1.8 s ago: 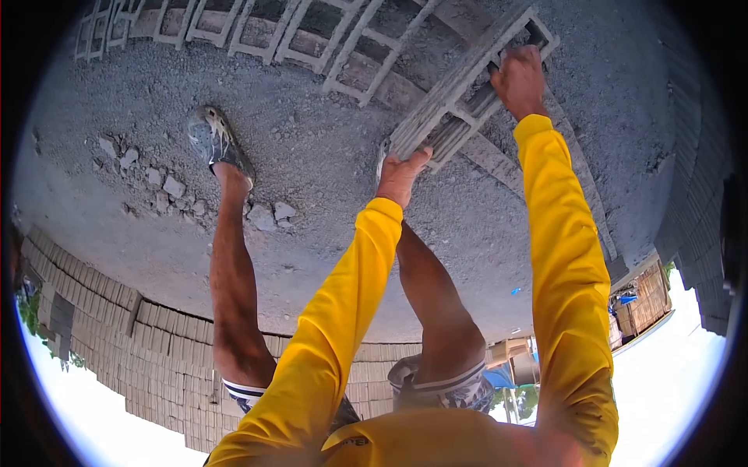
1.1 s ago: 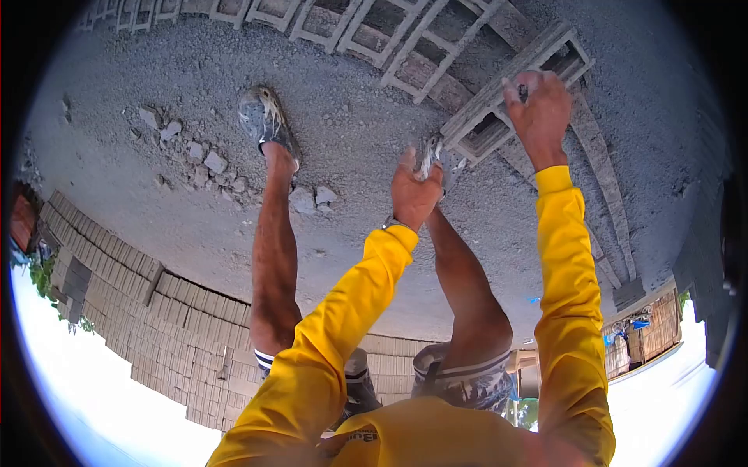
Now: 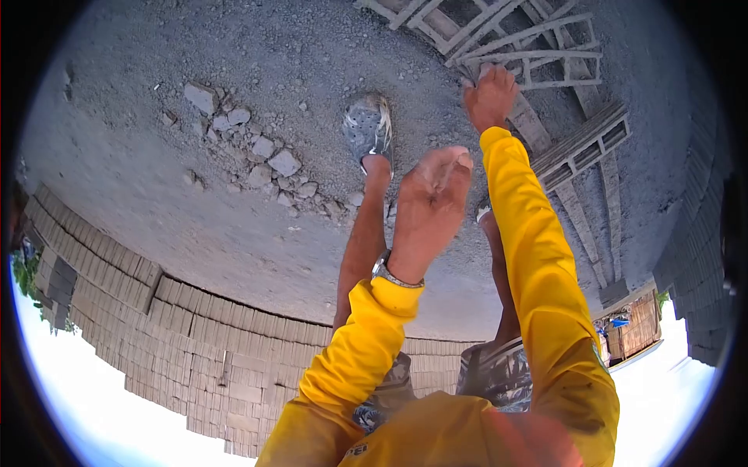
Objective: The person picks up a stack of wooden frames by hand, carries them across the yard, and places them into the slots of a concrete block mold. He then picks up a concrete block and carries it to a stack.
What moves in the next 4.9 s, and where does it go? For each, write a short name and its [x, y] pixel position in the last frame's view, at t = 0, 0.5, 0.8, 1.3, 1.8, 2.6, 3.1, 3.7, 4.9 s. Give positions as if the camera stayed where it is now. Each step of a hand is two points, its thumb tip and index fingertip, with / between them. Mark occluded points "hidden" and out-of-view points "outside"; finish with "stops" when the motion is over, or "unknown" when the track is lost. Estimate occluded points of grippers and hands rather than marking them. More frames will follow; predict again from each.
bundle of gray ladder-like frames: [532, 64] [516, 36] [515, 31] [517, 39] [438, 93] [154, 190] [76, 134] hidden hidden
left hand: [464, 165]/[462, 154] [397, 117]/[406, 117] [384, 105]/[399, 107] [376, 99]/[395, 100] [400, 174]/[429, 169] [157, 235]/[179, 213] [81, 193]/[100, 174] unknown
right hand: [469, 83]/[484, 68] [448, 56]/[470, 41] [426, 48]/[453, 38] [439, 68]/[460, 56] [457, 222]/[495, 182] [373, 12]/outside outside outside unknown

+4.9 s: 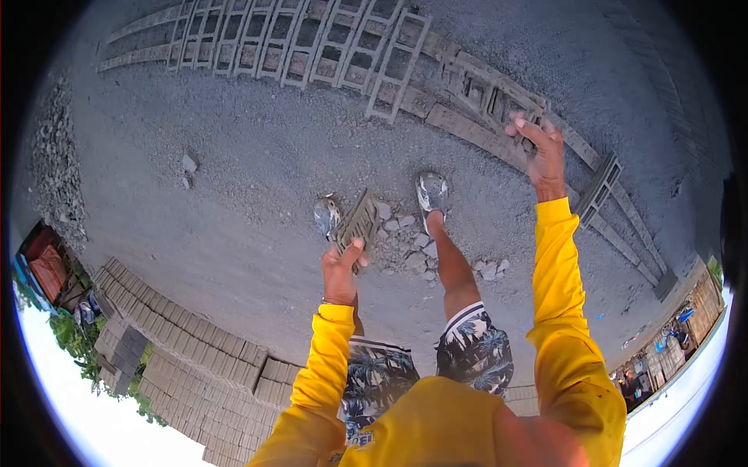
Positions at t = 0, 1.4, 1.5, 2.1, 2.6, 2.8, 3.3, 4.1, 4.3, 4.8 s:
bundle of gray ladder-like frames: [356, 224] [329, 203] [281, 221] [474, 233] [245, 286] [232, 307] [310, 340] [494, 311] [575, 304] [653, 266]
bundle of gray ladder-like frames: [497, 99] [563, 215] [590, 225] [568, 188] [621, 245] [650, 247] [409, 304] hidden hidden hidden
left hand: [357, 244]/[359, 243] [290, 234]/[285, 222] [238, 258]/[236, 248] [461, 206]/[453, 204] [199, 304]/[206, 300] [228, 289]/[231, 290] [334, 322]/[339, 308] [504, 327]/[500, 309] [569, 329]/[559, 314] [644, 314]/[634, 298]
right hand: [524, 122]/[519, 114] [599, 235]/[592, 221] [620, 247]/[615, 235] [506, 257]/[514, 237] [633, 257]/[629, 247] [631, 237]/[633, 230] [406, 356]/[409, 329] [508, 327]/[503, 310] [538, 270]/[531, 258] [619, 255]/[613, 246]

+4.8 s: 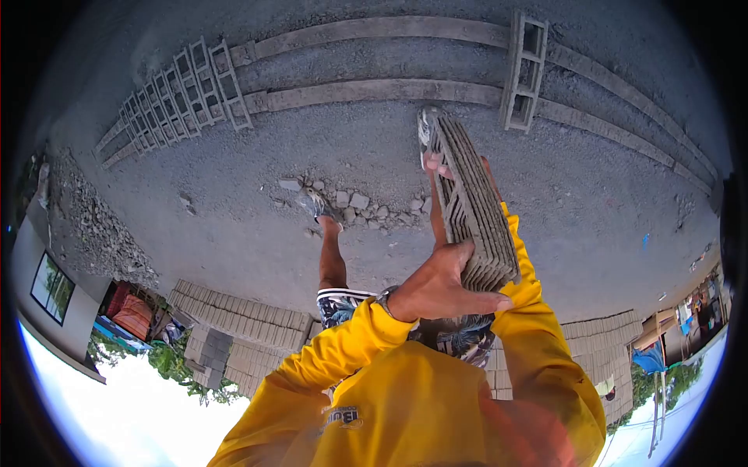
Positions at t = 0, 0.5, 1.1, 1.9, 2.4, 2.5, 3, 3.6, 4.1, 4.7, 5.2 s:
bundle of gray ladder-like frames: [470, 201] [520, 133] [534, 71] [531, 71] [493, 73] stops
bundle of gray ladder-like frames: [230, 85] [230, 85] [230, 85] [230, 85] [230, 85] [230, 85] [225, 84] [223, 83] [219, 84] [203, 102] [166, 197]
left hand: [501, 307]/[494, 264] [530, 121]/[514, 86] [553, 37]/[544, 25] [393, 125]/[385, 113] [260, 203]/[261, 198] [248, 204]/[249, 200] [215, 201]/[220, 198] [203, 196]/[207, 192] [182, 197]/[187, 193] [167, 208]/[170, 203] [149, 218]/[156, 207]
right hand: [476, 177]/[454, 165] [514, 155]/[512, 155] [535, 95]/[526, 108] [506, 117]/[522, 121] [269, 145]/[270, 135] [240, 143]/[236, 133] [217, 132]/[214, 122] [213, 129]/[209, 119] [205, 128]/[202, 117] [193, 143]/[192, 134] [158, 220]/[156, 212]

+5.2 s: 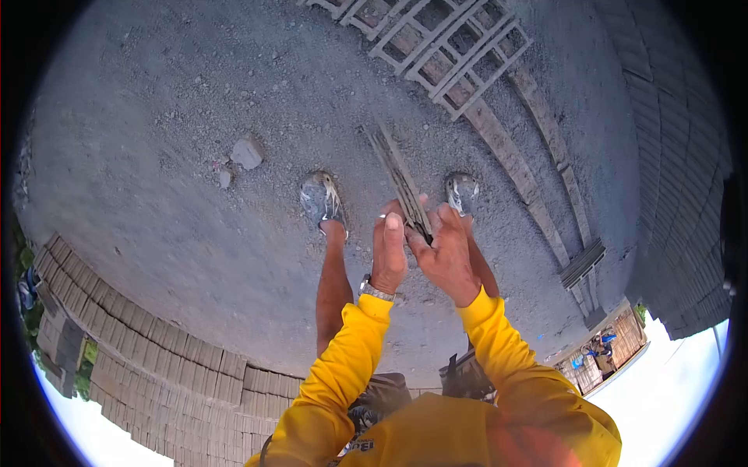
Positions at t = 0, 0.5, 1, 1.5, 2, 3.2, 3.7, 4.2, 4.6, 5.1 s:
bundle of gray ladder-like frames: [397, 181] [377, 179] [369, 171] [359, 166] [358, 172] [336, 167] [331, 162] [309, 153] [307, 151] [347, 158]
bundle of gray ladder-like frames: hidden hidden hidden [417, 32] [426, 97] [428, 30] [407, 3] outside outside [420, 24]
left hand: [396, 218]/[422, 203] [365, 212]/[390, 186] [390, 199]/[397, 189] [382, 183]/[382, 169] [373, 177]/[382, 171] [351, 195]/[352, 190] [317, 176]/[324, 178] [266, 159]/[279, 165] [265, 152]/[282, 155] [361, 177]/[367, 174]
right hand: [413, 242]/[421, 218] [414, 221]/[417, 194] [443, 125]/[451, 113] [381, 210]/[379, 198] [385, 125]/[388, 112] [393, 70]/[399, 52] [351, 30]/[367, 17] [314, 6]/outside outside [403, 103]/[413, 81]

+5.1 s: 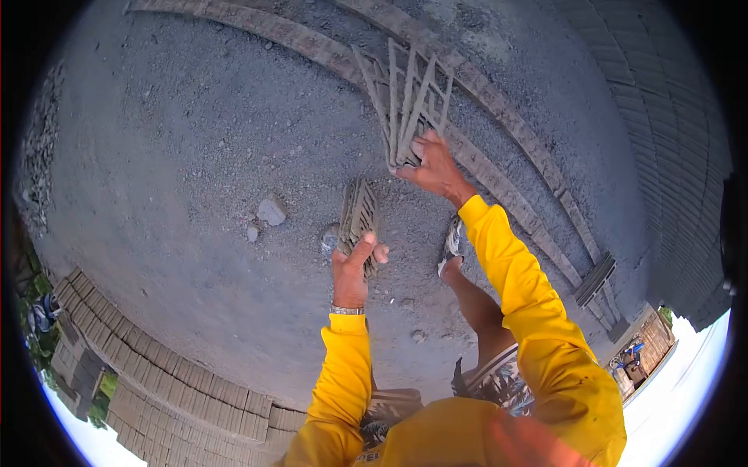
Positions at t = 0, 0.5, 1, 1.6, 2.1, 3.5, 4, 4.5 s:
bundle of gray ladder-like frames: [359, 219] [403, 334] [314, 456] [509, 421] outside outside [115, 454] [73, 362]
bundle of gray ladder-like frames: [404, 105] [648, 271] [676, 346] [677, 327] [698, 332] hidden hidden hidden
left hand: [370, 237]/[375, 234] [358, 374]/[359, 364] [324, 447]/[316, 440] [492, 460]/[478, 449] outside unknown
right hand: [399, 172]/[406, 150] [635, 279]/[631, 272] [669, 332]/[668, 328] [662, 326]/[658, 310] [687, 306]/[685, 305] outside unknown

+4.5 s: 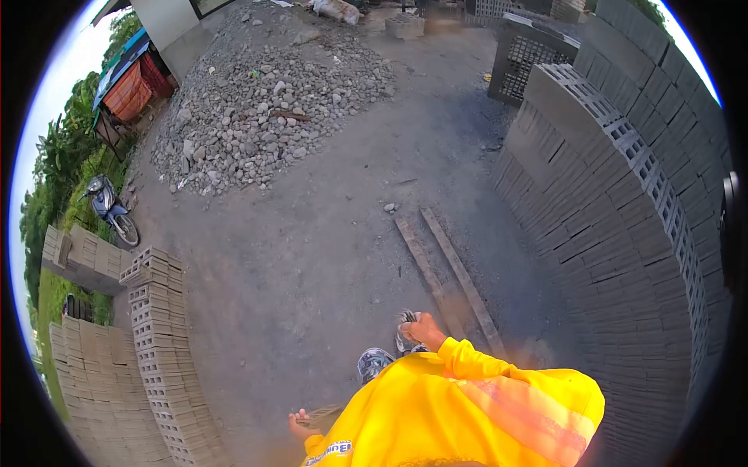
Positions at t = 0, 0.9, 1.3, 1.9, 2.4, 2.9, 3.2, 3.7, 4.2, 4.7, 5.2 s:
bundle of gray ladder-like frames: [320, 417] [296, 143] [353, 56] [389, 16] [394, 8] [396, 0] outside outside stops
bundle of gray ladder-like frames: [408, 323] [413, 133] [412, 69] hidden hidden hidden hidden hidden hidden hidden hidden
left hand: [290, 417]/[296, 415] [297, 136]/[300, 139] [351, 53]/[352, 56] [388, 12]/[391, 16] [393, 4]/[394, 7] outside/[396, 1] outside outside stops
right hand: [403, 326]/[407, 330] [423, 124]/[423, 125] [412, 67]/[412, 68] [391, 16]/[395, 19] [391, 9]/[396, 13] outside [402, 2]/[401, 5] outside/[389, 2] outside outside outside

